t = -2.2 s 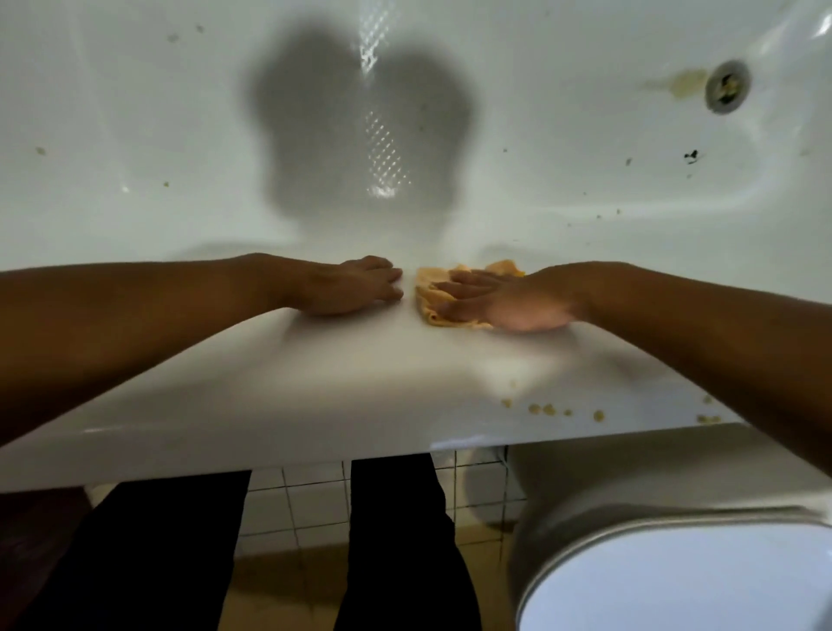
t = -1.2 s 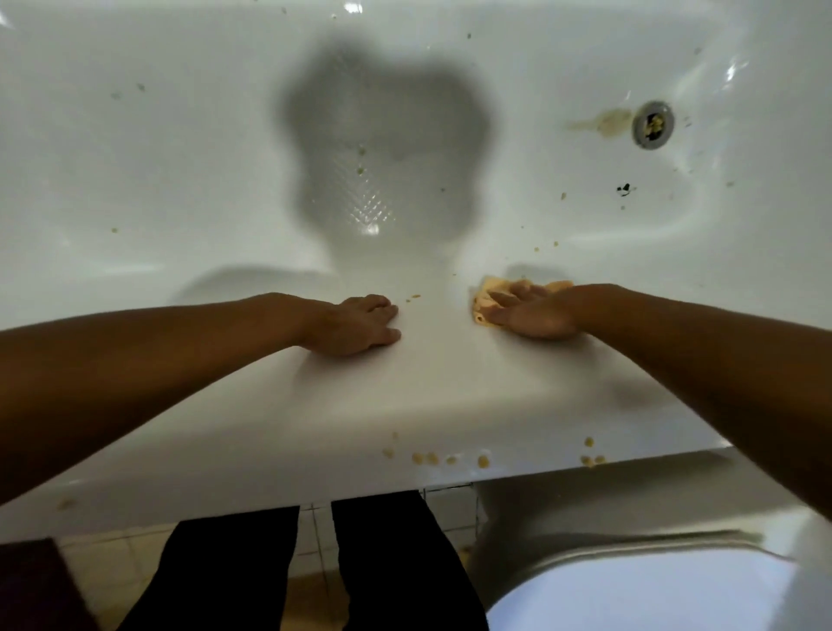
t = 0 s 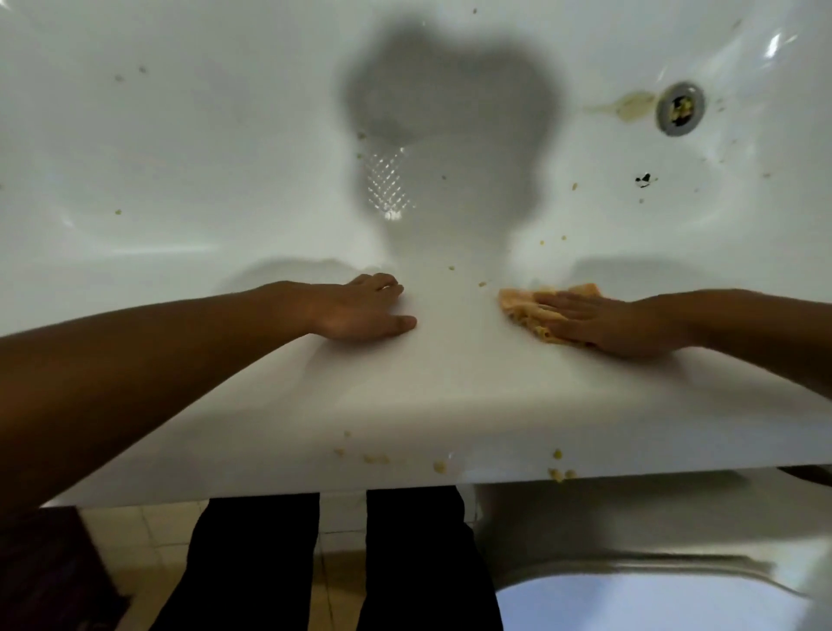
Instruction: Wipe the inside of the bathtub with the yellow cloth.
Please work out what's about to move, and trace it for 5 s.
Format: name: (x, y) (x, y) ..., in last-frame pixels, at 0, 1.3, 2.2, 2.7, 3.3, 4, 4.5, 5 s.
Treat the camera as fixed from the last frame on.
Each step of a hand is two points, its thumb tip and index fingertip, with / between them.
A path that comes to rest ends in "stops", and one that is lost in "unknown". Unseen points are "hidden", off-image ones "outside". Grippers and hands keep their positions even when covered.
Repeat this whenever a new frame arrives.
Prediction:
yellow cloth: (551, 314) (639, 309) outside outside outside outside (774, 264) outside
left hand: (410, 319)/(394, 283) (526, 322)/(505, 306) (674, 309)/(639, 285) (690, 307)/(650, 279) (709, 303)/(667, 281) (709, 308)/(667, 276) (712, 311)/(656, 274) outside/(708, 283)
right hand: (543, 324)/(524, 303) (651, 326)/(628, 319) (804, 283)/(782, 265) (807, 286)/(785, 268) outside outside/(825, 269) (750, 277)/(729, 269) outside

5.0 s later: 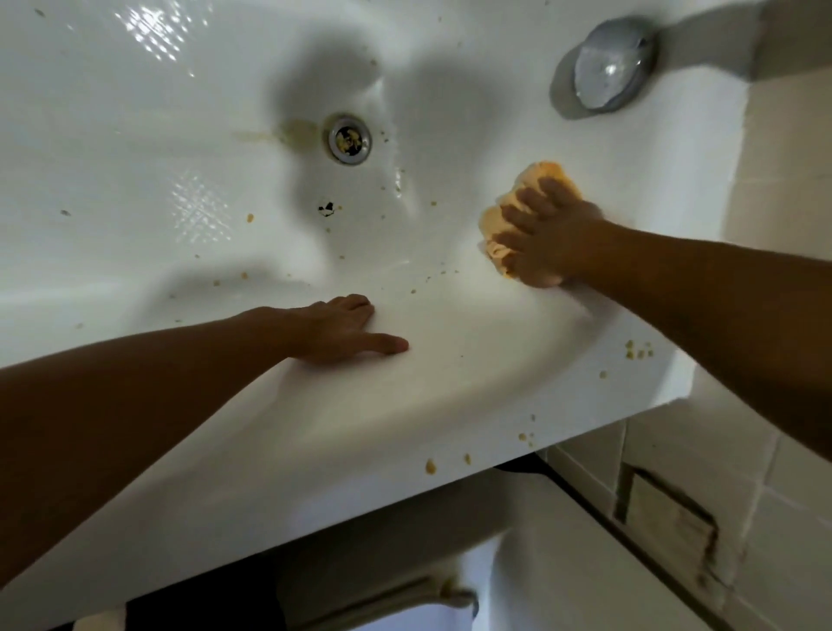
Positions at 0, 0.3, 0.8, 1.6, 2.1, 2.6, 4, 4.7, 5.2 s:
yellow cloth: (526, 217) (505, 269) (542, 220) (523, 205) (518, 85) outside outside outside outside
left hand: (408, 344)/(368, 312) (413, 342)/(369, 313) (412, 343)/(371, 314) (392, 340)/(374, 304) (355, 131)/(349, 68) outside outside outside outside
right hand: (504, 256)/(497, 230) (482, 300)/(473, 272) (512, 261)/(507, 224) (499, 244)/(497, 209) (493, 135)/(490, 77) (517, 37)/outside outside outside outside

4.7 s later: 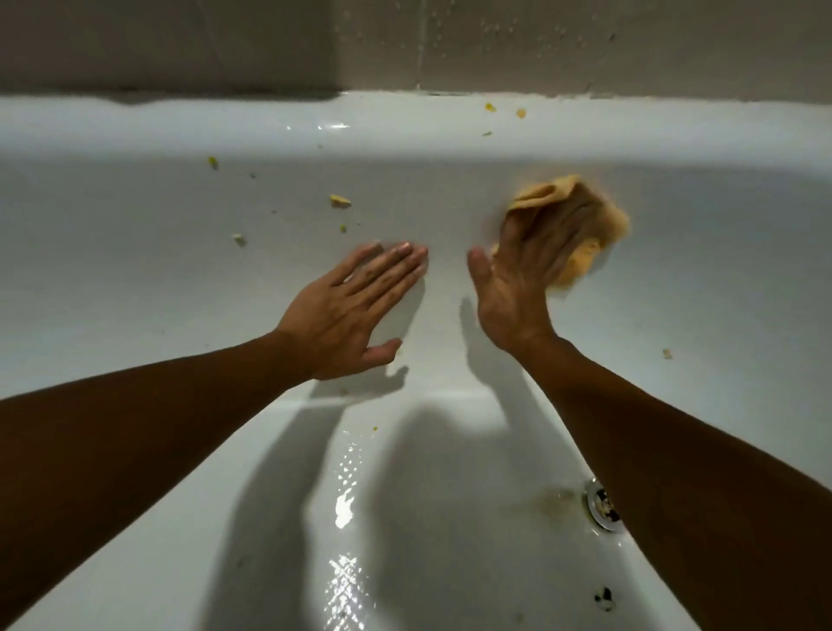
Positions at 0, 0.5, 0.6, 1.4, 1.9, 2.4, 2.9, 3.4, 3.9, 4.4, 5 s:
yellow cloth: (562, 232) (357, 218) (363, 247) (258, 221) (209, 300) (200, 375) (109, 332) outside outside outside outside
left hand: (405, 336)/(415, 259) (275, 330)/(289, 291) (235, 321)/(237, 292) (168, 289)/(115, 213) (90, 299)/(37, 239) (82, 369)/(55, 321) outside outside outside outside outside
right hand: (469, 242)/(525, 192) (317, 285)/(303, 216) (331, 305)/(307, 247) (240, 288)/(200, 222) (205, 357)/(168, 313) (182, 421)/(162, 378) (111, 368)/(79, 332) outside outside outside outside

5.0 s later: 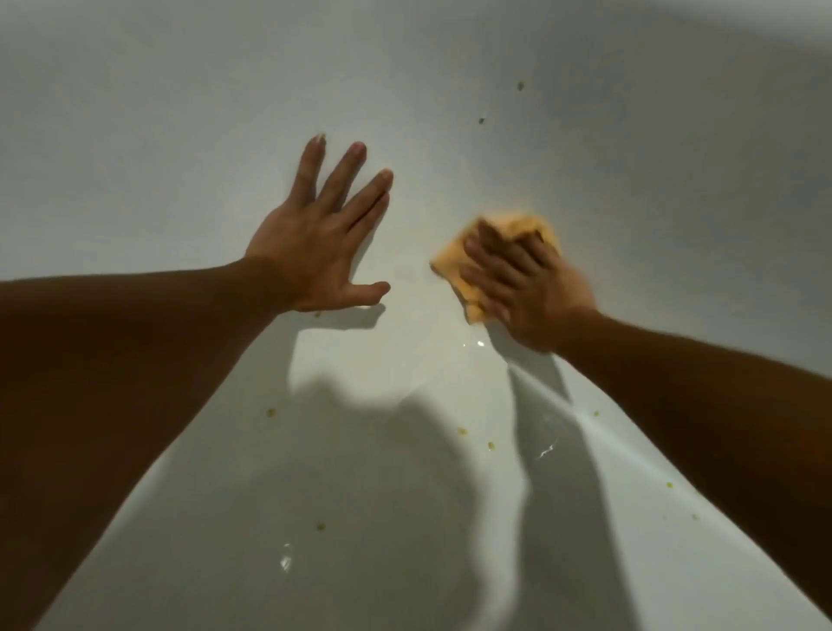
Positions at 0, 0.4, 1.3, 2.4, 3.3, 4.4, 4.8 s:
yellow cloth: (497, 261) (551, 120) (531, 214) (309, 355) (388, 451) (322, 587) (380, 514)
left hand: (395, 286)/(391, 179) (394, 284)/(392, 179) (394, 285)/(392, 183) (198, 290)/(250, 239) (264, 373)/(306, 324) (198, 468)/(258, 418) (273, 488)/(311, 426)
right hand: (485, 297)/(466, 256) (508, 175)/(512, 97) (516, 251)/(509, 188) (266, 369)/(305, 328) (353, 507)/(353, 432) outside/(285, 556) (340, 570)/(337, 488)

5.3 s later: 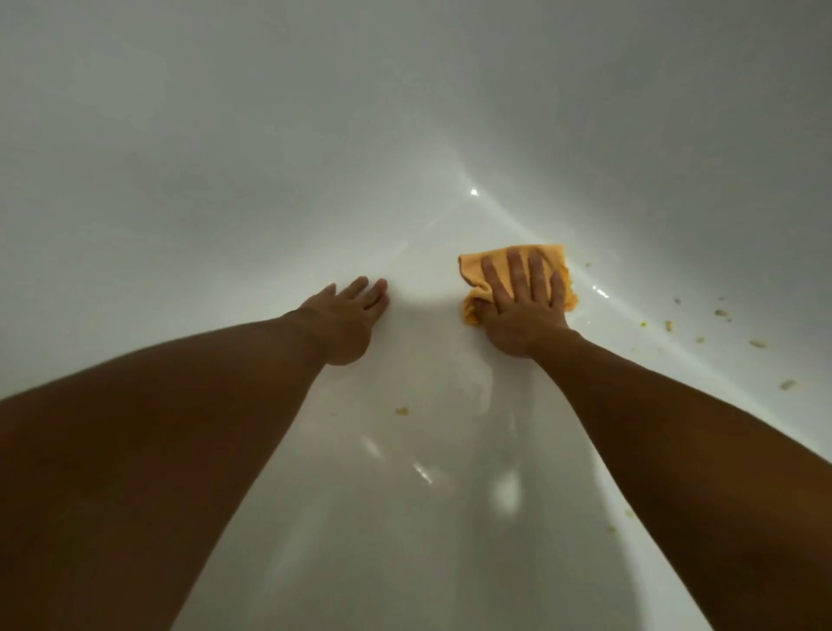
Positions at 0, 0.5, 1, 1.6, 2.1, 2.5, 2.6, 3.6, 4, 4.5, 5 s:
yellow cloth: (517, 281) (434, 418) (547, 275) (674, 328) (788, 416) (748, 394) (714, 357) outside outside outside outside
left hand: (349, 323)/(387, 288) (345, 320)/(383, 289) (463, 330)/(484, 293) (546, 348)/(564, 306) (644, 412)/(669, 374) (611, 407)/(644, 375) (595, 402)/(626, 371) (658, 400)/(653, 360) (644, 398)/(649, 354) (649, 397)/(648, 357) (653, 393)/(647, 350)
right hand: (480, 299)/(491, 259) (418, 460)/(400, 417) (519, 301)/(515, 259) (654, 360)/(634, 309) (754, 444)/(751, 393) (706, 409)/(701, 358) (675, 367)/(676, 315) outside outside outside outside

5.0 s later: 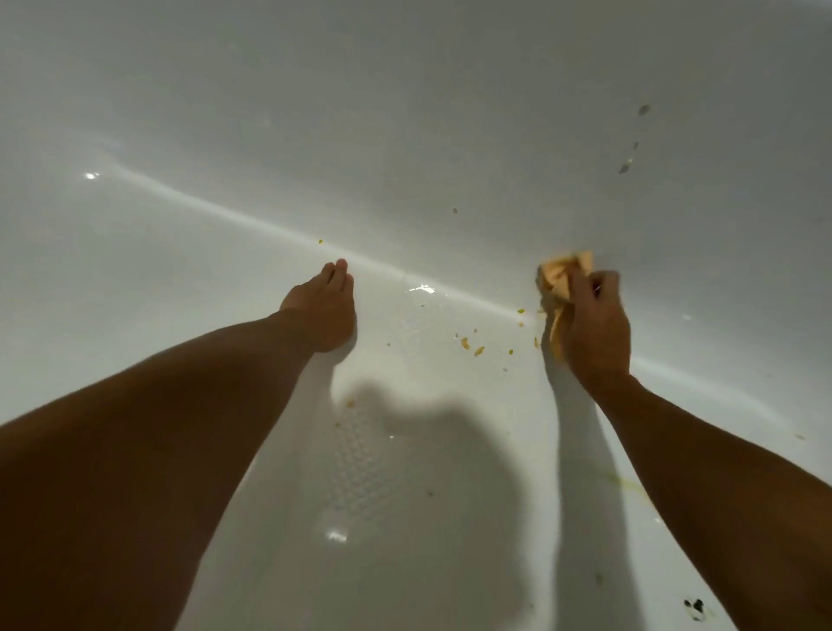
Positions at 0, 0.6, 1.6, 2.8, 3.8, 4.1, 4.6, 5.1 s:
yellow cloth: (563, 294) (458, 345) (218, 370) (254, 409) (365, 388) (412, 389) (515, 390) (603, 418)
left hand: (338, 297)/(333, 267) (334, 306)/(345, 267) (108, 325)/(165, 288) (147, 358)/(218, 324) (268, 412)/(269, 327) (341, 427)/(346, 338) (438, 432)/(440, 340) (518, 473)/(528, 382)
right hand: (547, 293)/(555, 287) (467, 368)/(457, 324) (225, 387)/(203, 353) (244, 429)/(217, 422) (346, 422)/(361, 365) (389, 421)/(403, 370) (491, 418)/(496, 368) (574, 439)/(594, 392)

